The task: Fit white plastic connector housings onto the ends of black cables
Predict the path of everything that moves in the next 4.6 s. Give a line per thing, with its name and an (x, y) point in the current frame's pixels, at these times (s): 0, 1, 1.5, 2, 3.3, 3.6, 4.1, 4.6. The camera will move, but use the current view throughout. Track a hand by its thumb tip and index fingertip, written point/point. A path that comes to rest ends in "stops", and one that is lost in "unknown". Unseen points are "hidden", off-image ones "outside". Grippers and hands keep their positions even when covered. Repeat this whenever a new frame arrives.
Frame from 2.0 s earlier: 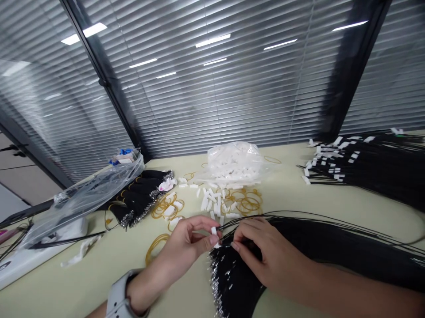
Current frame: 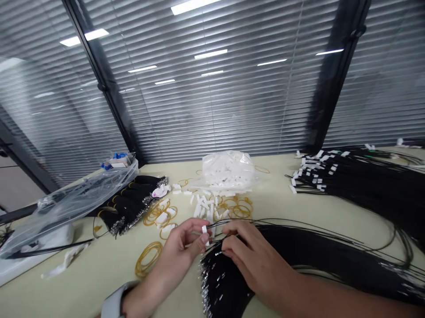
white plastic connector housing: (205, 235) (211, 247) (210, 247) (211, 244) (213, 250) (213, 251) (214, 226) (261, 156)
small bunch of black cables: (282, 221) (278, 223) (278, 222) (278, 221) (279, 223) (280, 223) (295, 224) (289, 211)
left hand: (214, 234)/(211, 228) (218, 247)/(216, 239) (217, 245)/(214, 237) (217, 245)/(215, 237) (219, 249)/(216, 244) (219, 252)/(217, 246) (213, 238)/(212, 217) (334, 282)/(292, 217)
right hand: (233, 248)/(226, 258) (234, 255)/(218, 259) (237, 255)/(216, 248) (236, 255)/(220, 245) (233, 254)/(216, 230) (234, 260)/(211, 239) (235, 227)/(225, 223) (261, 165)/(255, 175)

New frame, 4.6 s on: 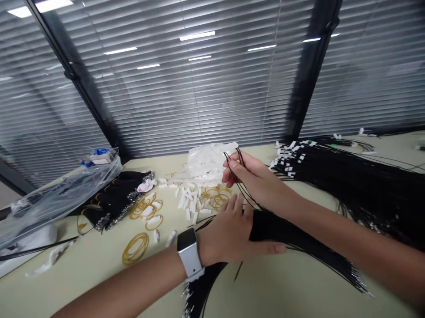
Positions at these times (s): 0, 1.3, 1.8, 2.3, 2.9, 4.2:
white plastic connector housing: (231, 150) hidden hidden (242, 160) (190, 206) (187, 214)
small bunch of black cables: (251, 198) hidden hidden (320, 167) (259, 198) (243, 202)
left hand: (281, 249)/(259, 201) (220, 240)/(232, 220) (219, 240)/(232, 219) (231, 232)/(224, 205) (198, 207)/(201, 208) (193, 211)/(192, 211)

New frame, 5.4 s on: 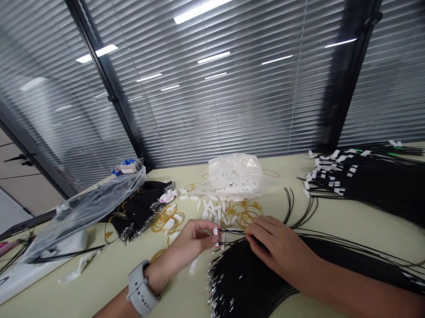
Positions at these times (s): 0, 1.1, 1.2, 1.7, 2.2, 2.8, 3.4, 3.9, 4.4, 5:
white plastic connector housing: (216, 236) (231, 262) (237, 268) (226, 248) (219, 239) (220, 242) (221, 241) (224, 250) (225, 248) (224, 245)
small bunch of black cables: (289, 230) (299, 231) (303, 232) (294, 231) (290, 227) stops
left hand: (226, 236)/(224, 233) (239, 263)/(229, 253) (241, 265)/(231, 256) (234, 245)/(224, 236) (229, 238)/(223, 233) (229, 240)/(223, 234) (226, 239)/(221, 231) (227, 251)/(228, 248) (230, 250)/(228, 245) (231, 247)/(231, 244)
right hand: (251, 235)/(249, 241) (248, 247)/(245, 254) (248, 248)/(245, 254) (246, 241)/(243, 249) (251, 240)/(247, 248) (253, 244)/(249, 254) (251, 250)/(253, 260) (250, 250)/(247, 256) (252, 246)/(243, 247) (250, 247)/(243, 250)

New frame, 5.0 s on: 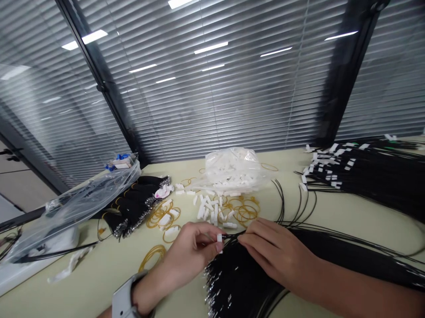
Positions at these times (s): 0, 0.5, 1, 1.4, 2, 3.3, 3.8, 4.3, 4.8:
white plastic connector housing: (220, 241) (221, 244) (223, 249) (223, 250) (216, 234) (211, 233) (210, 231) (211, 232) (213, 236)
small bunch of black cables: (289, 223) (287, 224) (290, 226) (291, 228) (286, 218) (276, 222) (272, 220) (276, 220) (277, 222)
left hand: (228, 243)/(227, 240) (227, 246)/(230, 244) (224, 248)/(230, 241) (226, 250)/(229, 243) (220, 234)/(219, 233) (219, 233)/(217, 228) (217, 233)/(216, 225) (219, 232)/(217, 226) (220, 237)/(218, 229)
right hand: (247, 242)/(240, 246) (248, 247)/(239, 248) (245, 244)/(240, 251) (243, 244)/(239, 249) (244, 244)/(243, 249) (238, 238)/(239, 249) (243, 238)/(243, 246) stops

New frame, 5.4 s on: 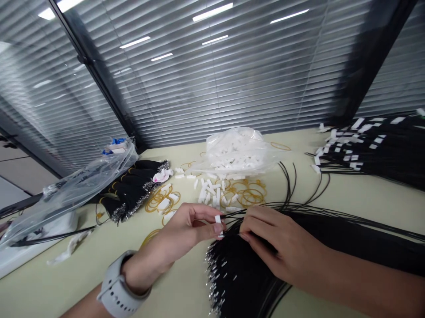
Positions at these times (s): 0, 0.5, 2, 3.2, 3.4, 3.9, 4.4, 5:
small bunch of black cables: (292, 207) (288, 209) (286, 210) (295, 212) (297, 212) (297, 212) (299, 212) (308, 212)
right hand: (248, 232)/(248, 244) (247, 236)/(242, 243) (253, 242)/(249, 249) (252, 240)/(252, 248) (252, 240)/(253, 251) (252, 240)/(253, 252) (255, 243)/(254, 253) (259, 248)/(257, 258)

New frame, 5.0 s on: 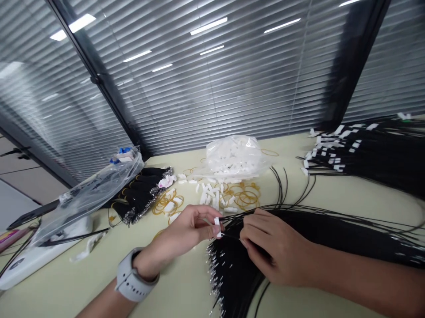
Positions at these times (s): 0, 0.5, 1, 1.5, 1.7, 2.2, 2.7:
left hand: (225, 229)/(223, 219) (229, 230)/(223, 219) (233, 230)/(228, 221) (233, 229)/(228, 220) (228, 223)/(225, 216) (232, 228)/(231, 220) (232, 230)/(231, 221)
right hand: (250, 239)/(249, 247) (243, 236)/(242, 242) (245, 236)/(245, 244) (242, 237)/(240, 242) (243, 236)/(236, 236) (242, 239)/(239, 242) (247, 240)/(241, 244)

